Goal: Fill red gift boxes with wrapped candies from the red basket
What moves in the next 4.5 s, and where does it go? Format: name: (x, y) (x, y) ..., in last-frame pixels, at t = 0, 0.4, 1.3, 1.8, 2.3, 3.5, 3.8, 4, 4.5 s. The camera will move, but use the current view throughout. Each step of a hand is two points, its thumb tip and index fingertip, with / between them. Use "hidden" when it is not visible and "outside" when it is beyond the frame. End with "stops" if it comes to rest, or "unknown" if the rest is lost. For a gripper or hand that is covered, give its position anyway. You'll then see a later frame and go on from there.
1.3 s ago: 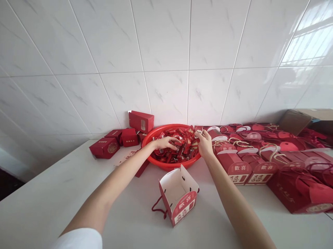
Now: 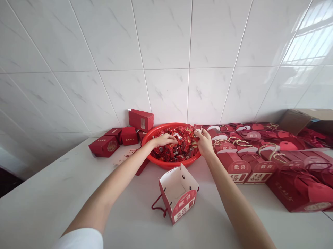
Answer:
left hand: (178, 143)/(177, 145) (175, 142)/(178, 143) (164, 148)/(172, 146) (167, 152)/(172, 151) (173, 134)/(178, 131) (174, 158)/(176, 152) (172, 156)/(173, 152) (174, 150)/(177, 146) unknown

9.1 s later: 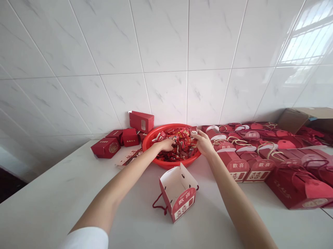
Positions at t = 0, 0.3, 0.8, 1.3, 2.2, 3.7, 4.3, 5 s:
handful of red wrapped candies: (194, 136) (194, 135) (193, 135) (193, 135) (193, 135) (171, 160) (175, 190) hidden
left hand: (171, 150)/(175, 150) (176, 151)/(180, 148) (177, 154)/(179, 151) (177, 151)/(180, 150) (178, 141)/(180, 136) (166, 178)/(163, 179) (165, 180)/(173, 169) (174, 176)/(176, 175)
right hand: (190, 133)/(192, 132) (190, 133)/(192, 132) (190, 133)/(192, 132) (190, 133)/(192, 132) (190, 133)/(192, 132) (174, 165)/(173, 163) (177, 169)/(168, 165) unknown

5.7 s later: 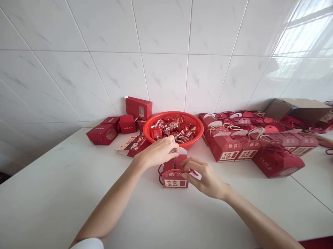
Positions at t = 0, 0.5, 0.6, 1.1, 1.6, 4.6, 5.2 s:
red gift box with cord handles: (175, 172) (178, 173) (178, 173) (178, 173) (186, 176) (310, 163) (308, 150)
red and white gift box with cartoon couple: (135, 145) (135, 145) (135, 145) (135, 145) (135, 145) (135, 145) (128, 145)
left hand: (178, 153)/(176, 156) (187, 156)/(177, 159) (189, 154)/(176, 163) (174, 172)/(179, 163) (181, 175)/(184, 166) (149, 126)/(150, 127) unknown
right hand: (183, 174)/(186, 178) (186, 170)/(187, 168) (185, 169)/(186, 164) (193, 166)/(195, 170) (188, 168)/(185, 163) (294, 133)/(308, 143) (230, 135)/(226, 134)

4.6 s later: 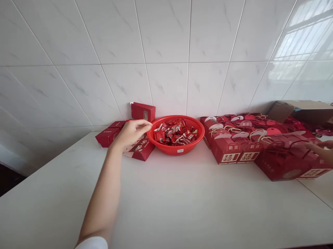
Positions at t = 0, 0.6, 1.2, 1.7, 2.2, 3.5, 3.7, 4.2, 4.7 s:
red gift box with cord handles: (314, 165) (300, 148) stops
red and white gift box with cartoon couple: (140, 149) (133, 148) (126, 146) (169, 148) (177, 145) (182, 164) (182, 164) (183, 169) (182, 165)
right hand: (296, 134)/(312, 144) (227, 135)/(224, 135) (175, 152)/(171, 152) (159, 168)/(172, 157) (184, 162)/(179, 167) (201, 150)/(194, 150) (199, 149)/(196, 153) (192, 144)/(196, 151) (190, 135)/(200, 143)

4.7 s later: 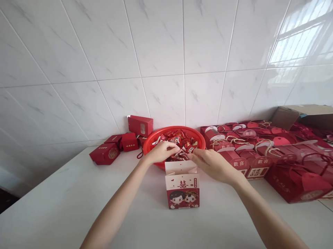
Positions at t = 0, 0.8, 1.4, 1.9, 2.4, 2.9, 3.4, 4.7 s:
handful of red wrapped candies: hidden (177, 141) (179, 145) (187, 142) (181, 140) (184, 139) (191, 138) (194, 136)
left hand: (181, 151)/(181, 155) (175, 147)/(181, 146) (178, 136)/(181, 138) (177, 135)/(182, 139) (180, 140)/(183, 132) (182, 135)/(186, 143) (181, 144)/(183, 143) (180, 138)/(186, 139)
right hand: (190, 154)/(201, 163) (179, 145)/(182, 147) (178, 147)/(182, 149) (183, 135)/(185, 136) (177, 143)/(182, 140) (178, 142)/(181, 140) (188, 130)/(192, 134) (192, 128)/(193, 130)

